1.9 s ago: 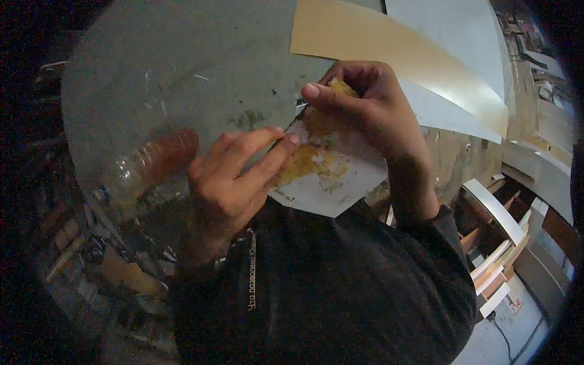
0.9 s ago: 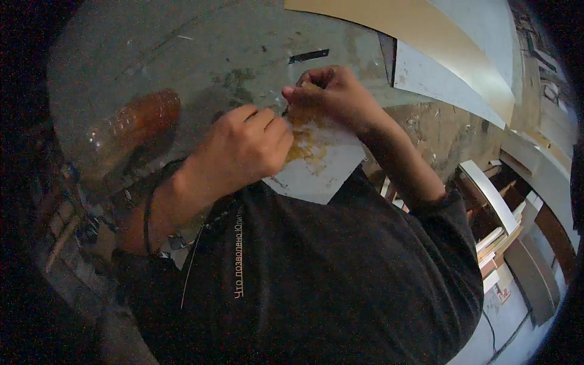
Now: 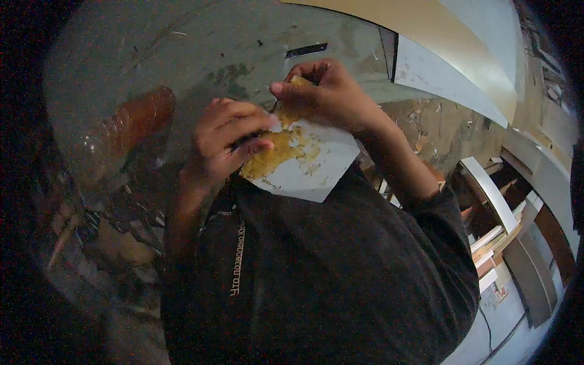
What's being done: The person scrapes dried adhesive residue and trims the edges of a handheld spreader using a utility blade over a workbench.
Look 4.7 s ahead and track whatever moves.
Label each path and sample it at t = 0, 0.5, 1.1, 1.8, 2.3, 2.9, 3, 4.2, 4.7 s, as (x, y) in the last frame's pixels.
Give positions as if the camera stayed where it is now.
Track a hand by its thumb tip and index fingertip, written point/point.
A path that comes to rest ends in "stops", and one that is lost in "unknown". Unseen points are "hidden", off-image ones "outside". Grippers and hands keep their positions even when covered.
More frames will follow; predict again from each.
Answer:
white glue-stained spreader: (299, 151) (305, 155) (308, 128) (347, 162) (343, 127) (355, 125) (361, 126) (227, 121) (229, 89)
left hand: (264, 134)/(261, 127) (263, 131)/(265, 132) (239, 97)/(233, 119) (319, 227)/(321, 177) (336, 185)/(334, 148) (324, 161)/(315, 149) (311, 140)/(308, 135) (169, 122)/(228, 88) (216, 95)/(211, 89)
right hand: (273, 89)/(289, 101) (277, 96)/(291, 105) (287, 65)/(304, 77) (421, 192)/(382, 139) (408, 55)/(362, 60) (413, 50)/(377, 58) (423, 52)/(388, 57) (319, 42)/(315, 31) (319, 41)/(317, 30)

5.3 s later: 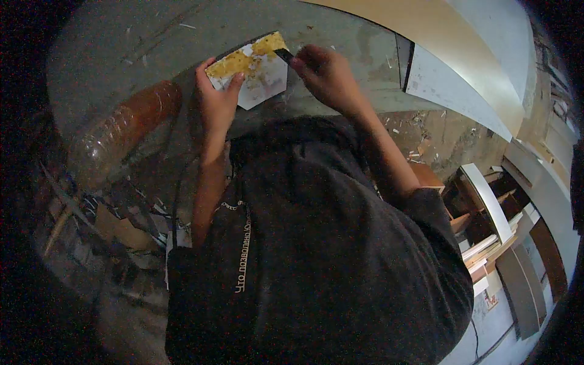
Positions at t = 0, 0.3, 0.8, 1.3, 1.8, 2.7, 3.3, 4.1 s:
white glue-stained spreader: (253, 69) (252, 67) (248, 63) (246, 63) (248, 64) (267, 63) (255, 75) (259, 74)
dark utility blade: (287, 57) (266, 46) (259, 47) (256, 46) (255, 46) (273, 23) (268, 22) (280, 12)
left hand: (241, 74)/(213, 60) (242, 63)/(208, 42) (271, 91)/(265, 80) (272, 92)/(266, 83) (273, 93)/(267, 83) (257, 42)/(238, 47) (246, 51)/(233, 50) (242, 54)/(244, 44)
right hand: (293, 64)/(299, 63) (272, 48)/(277, 47) (265, 48)/(274, 50) (262, 47)/(271, 47) (258, 44)/(258, 50) (279, 26)/(285, 36) (266, 30)/(271, 32) (279, 20)/(283, 24)

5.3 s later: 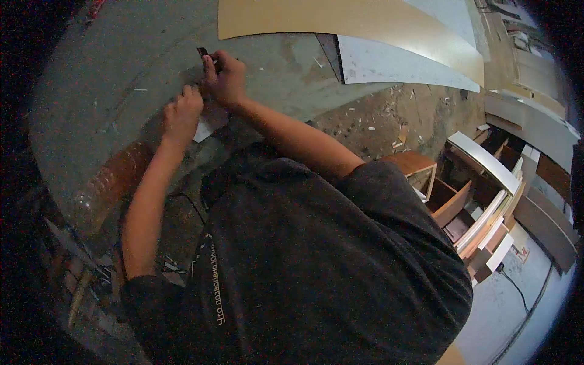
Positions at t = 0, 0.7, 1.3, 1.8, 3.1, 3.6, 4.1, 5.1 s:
dark utility blade: (204, 54) (200, 56) (199, 56) (193, 60) (187, 64) (188, 63) hidden hidden
left hand: (188, 98)/(189, 99) (190, 102)/(188, 96) (188, 99)/(188, 93) (187, 108)/(190, 101) (180, 103)/(183, 106) (172, 107)/(174, 108) (162, 115)/(166, 117) (181, 155)/(177, 152)
right hand: (206, 59)/(211, 62) (201, 62)/(207, 64) (201, 61)/(208, 64) (194, 70)/(202, 69) (193, 75)/(198, 67) (190, 74)/(197, 67) (197, 74)/(200, 62) (204, 51)/(211, 53)

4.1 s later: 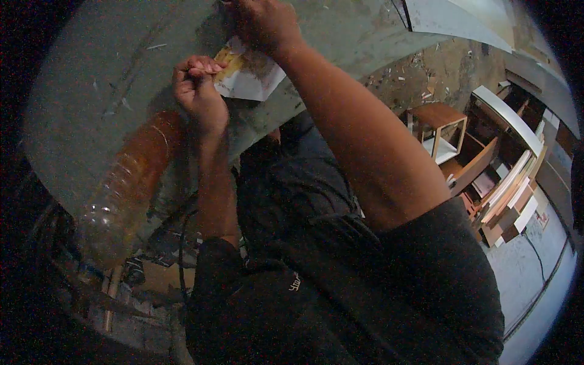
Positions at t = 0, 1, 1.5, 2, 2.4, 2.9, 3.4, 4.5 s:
white glue-stained spreader: (248, 69) (248, 59) (248, 59) (248, 59) (249, 63) (245, 67) (253, 63) (256, 55)
dark utility blade: hidden hidden outside (242, 25) (239, 40) (231, 50) hidden (242, 1)
left hand: (199, 63)/(204, 65) (226, 113)/(221, 111) (234, 105)/(227, 106) (230, 100)/(223, 101) (253, 77)/(214, 93) (261, 75)/(217, 87) (268, 69)/(225, 82) (227, 54)/(221, 55)
right hand: (239, 13)/(241, 0) outside outside (247, 25)/(257, 22) (244, 40)/(255, 36) (237, 49)/(245, 43) (228, 55)/(246, 43) (253, 3)/(260, 7)

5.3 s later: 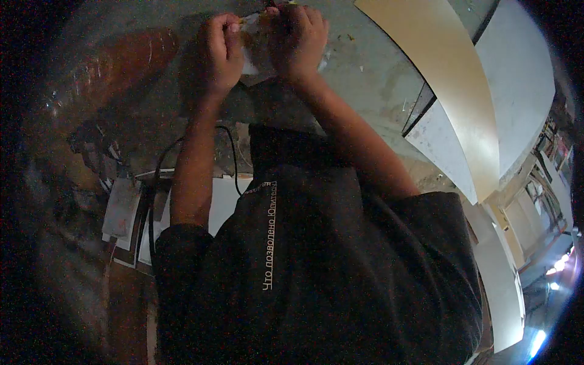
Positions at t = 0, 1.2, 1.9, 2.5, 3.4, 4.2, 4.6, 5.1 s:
white glue-stained spreader: (259, 44) (258, 47) (260, 50) (265, 52) (262, 54) (262, 55) (258, 59) (265, 54)
left hand: (234, 26)/(233, 21) (223, 26)/(222, 26) (218, 48)/(213, 47) (229, 48)/(238, 37) (219, 63)/(217, 60) (226, 55)/(230, 49) (222, 64)/(225, 62) (231, 55)/(233, 50)
right hand: (258, 21)/(272, 19) (251, 10)/outside (254, 2)/outside (252, 8)/outside (249, 6)/outside (245, 8)/outside (237, 9)/outside (245, 3)/outside

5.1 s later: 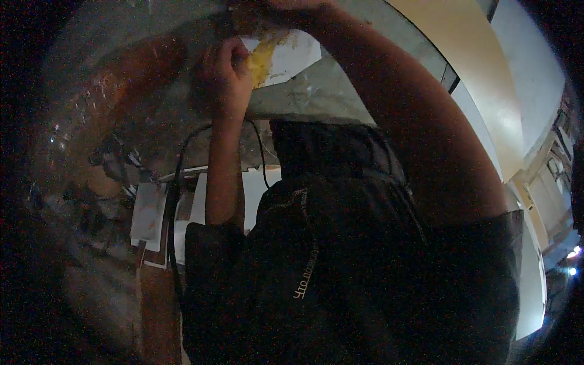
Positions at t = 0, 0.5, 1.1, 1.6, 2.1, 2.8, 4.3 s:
white glue-stained spreader: (276, 49) (272, 51) (278, 56) (271, 59) (270, 60) (257, 55) (261, 62)
left hand: (239, 56)/(241, 50) (232, 65)/(233, 60) (244, 54)/(241, 52) (234, 67)/(234, 61) (218, 127)/(220, 126) (202, 147)/(188, 140) (250, 103)/(244, 81)
right hand: outside (240, 2)/outside (249, 15)/outside (243, 13)/outside (237, 14)/outside (222, 11)/outside (220, 25)/(212, 6)

